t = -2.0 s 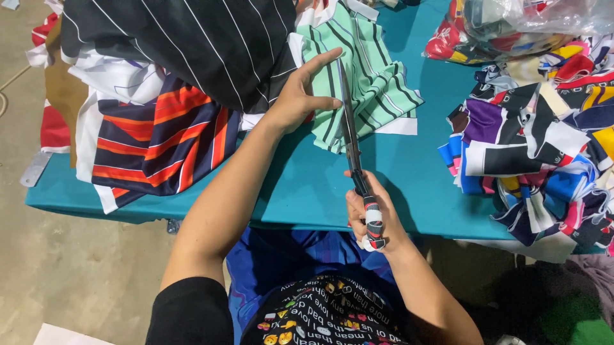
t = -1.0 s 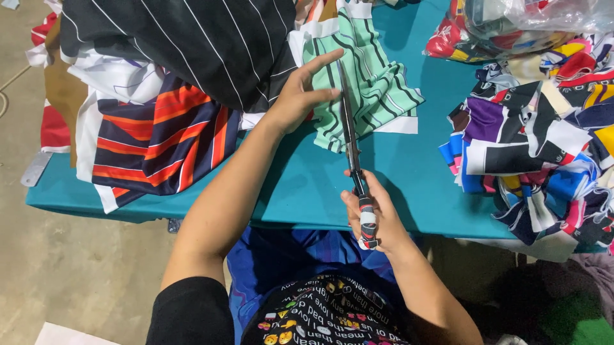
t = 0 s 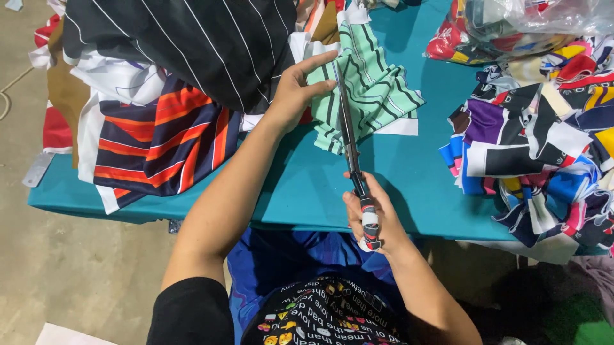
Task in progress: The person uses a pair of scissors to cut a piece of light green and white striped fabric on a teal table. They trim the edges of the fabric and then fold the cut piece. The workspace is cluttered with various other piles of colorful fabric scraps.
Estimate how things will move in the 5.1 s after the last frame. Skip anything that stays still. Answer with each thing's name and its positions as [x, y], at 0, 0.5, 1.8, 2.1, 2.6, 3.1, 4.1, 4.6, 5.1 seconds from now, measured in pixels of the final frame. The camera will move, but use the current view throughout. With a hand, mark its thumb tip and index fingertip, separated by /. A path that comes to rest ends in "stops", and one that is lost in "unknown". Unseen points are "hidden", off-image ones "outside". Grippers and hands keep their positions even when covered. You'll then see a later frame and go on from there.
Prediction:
left hand: [335, 85]/[336, 53] [339, 108]/[344, 54] [344, 109]/[344, 51] [345, 113]/[346, 51] [347, 115]/[344, 52] [346, 118]/[344, 55] [336, 94]/[336, 49] [342, 112]/[344, 52] [341, 112]/[344, 52]

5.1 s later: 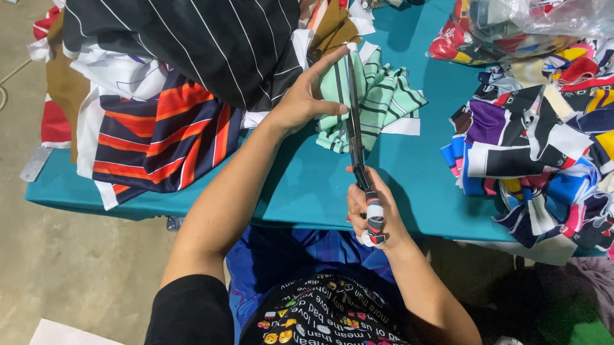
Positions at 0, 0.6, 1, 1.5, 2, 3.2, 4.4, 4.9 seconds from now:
left hand: [345, 110]/[349, 49] [347, 114]/[349, 49] [349, 115]/[349, 49] [342, 88]/[341, 47] [350, 102]/[345, 44] [335, 68]/[330, 77] [335, 73]/[334, 82] [335, 73]/[332, 84]
right hand: [351, 187]/[346, 172] [350, 187]/[345, 173] [350, 187]/[345, 172] [349, 190]/[345, 173] [352, 185]/[347, 171] [345, 190]/[341, 173] [343, 176]/[342, 161] [340, 176]/[339, 161]

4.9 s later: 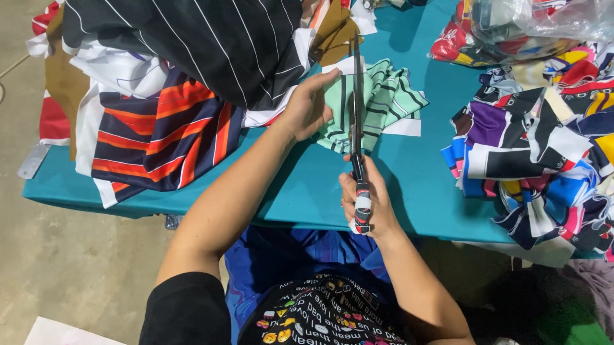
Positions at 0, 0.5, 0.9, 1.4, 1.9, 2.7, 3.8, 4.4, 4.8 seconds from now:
large scissors with cloth-wrapped handles: [356, 139] [357, 136] [365, 130] [404, 80] [404, 91] stops
light green striped fabric: [371, 103] [373, 102] [377, 103] [381, 90] [387, 82] stops
light green fabric strip with black stripe: hidden hidden [340, 116] [350, 125] [358, 120] [355, 122] [355, 134] stops
left hand: [338, 72]/[335, 83] [343, 82]/[333, 89] [348, 87]/[349, 91] [361, 114]/[363, 108] [366, 110]/[361, 111] [363, 98]/[359, 95] [371, 117]/[368, 94] [356, 112]/[358, 108] [353, 109]/[354, 105]
right hand: [342, 176]/[341, 161] [345, 172]/[343, 159] [351, 168]/[354, 148] [418, 124]/[416, 86] [429, 93]/[458, 51] [356, 108]/[355, 107] [367, 103]/[364, 106] [402, 145]/[400, 121] [432, 105]/[428, 60]

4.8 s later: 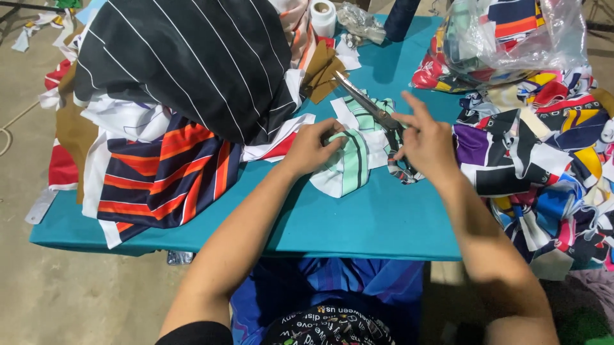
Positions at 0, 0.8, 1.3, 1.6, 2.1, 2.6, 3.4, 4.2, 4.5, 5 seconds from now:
large scissors with cloth-wrapped handles: [386, 120] [376, 111] [361, 100] [369, 102] stops
light green fabric strip with black stripe: [348, 162] [347, 163] [350, 160] [350, 159] [344, 157] [363, 139] [363, 131] [367, 139] [354, 140] [340, 141]
left hand: [342, 139]/[343, 135] [341, 138]/[344, 135] [342, 137]/[343, 134] [342, 135]/[344, 133] [340, 125]/[337, 132] [356, 137]/[345, 117] [347, 140]/[344, 112] [336, 132]/[336, 109] [343, 131]/[343, 93] [320, 114]/[330, 101]
right hand: [413, 131]/[404, 93] [381, 120]/[380, 104] [365, 107]/[357, 94] [363, 104]/[362, 93] [347, 141]/[349, 139] [369, 127]/[356, 116] [367, 117]/[362, 101] [370, 113]/[372, 93] [348, 140]/[340, 114] [343, 140]/[332, 119]

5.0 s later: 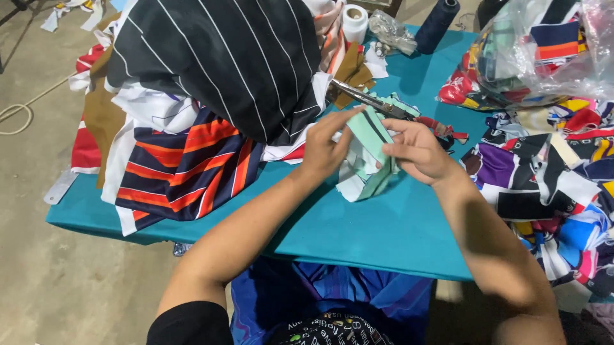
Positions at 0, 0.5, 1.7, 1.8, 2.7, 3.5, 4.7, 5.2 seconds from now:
light green fabric strip with black stripe: [370, 149] [379, 155] [356, 136] [354, 133] [365, 137] [358, 142] [363, 147] [369, 147]
left hand: [352, 120]/[364, 108] [369, 153]/[377, 137] [341, 111]/[351, 128] [335, 108]/[345, 122] [334, 126]/[333, 75] [339, 106]/[342, 111] [355, 127]/[353, 114] [361, 134]/[363, 133]
right hand: [375, 149]/[365, 126] [385, 140]/[382, 108] [356, 151]/[354, 159] [356, 156]/[361, 168] [370, 141]/[365, 142] [365, 153]/[364, 152] [377, 133]/[374, 132] [385, 129]/[384, 129]

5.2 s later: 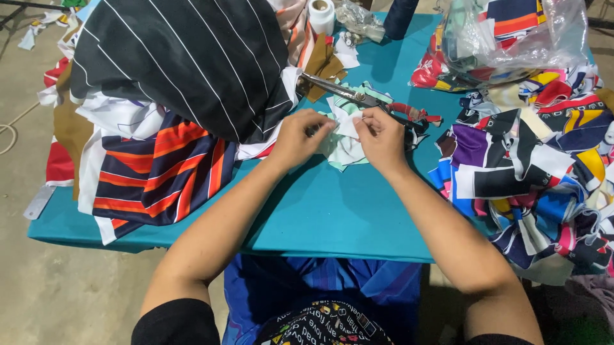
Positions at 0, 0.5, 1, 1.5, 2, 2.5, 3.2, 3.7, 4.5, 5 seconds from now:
light green fabric strip with black stripe: [342, 137] [336, 140] [336, 140] [340, 143] [337, 144] [312, 116] [274, 130] [322, 137] [334, 118] [334, 124]
left hand: [331, 125]/[334, 124] [336, 124]/[334, 111] [339, 129]/[336, 117] [338, 135]/[347, 128] [341, 122]/[351, 119] [284, 84]/[291, 80] [290, 98]/[292, 94] [313, 82]/[314, 82] [268, 72]/[270, 78] [271, 84]/[270, 87]
right hand: [357, 118]/[356, 118] [340, 130]/[340, 130] [342, 134]/[334, 125] [342, 135]/[345, 126] [338, 132]/[340, 130] [352, 133]/[348, 125] [322, 153]/[318, 120] [333, 165]/[327, 145] [384, 168]/[377, 159] [393, 152]/[393, 162]

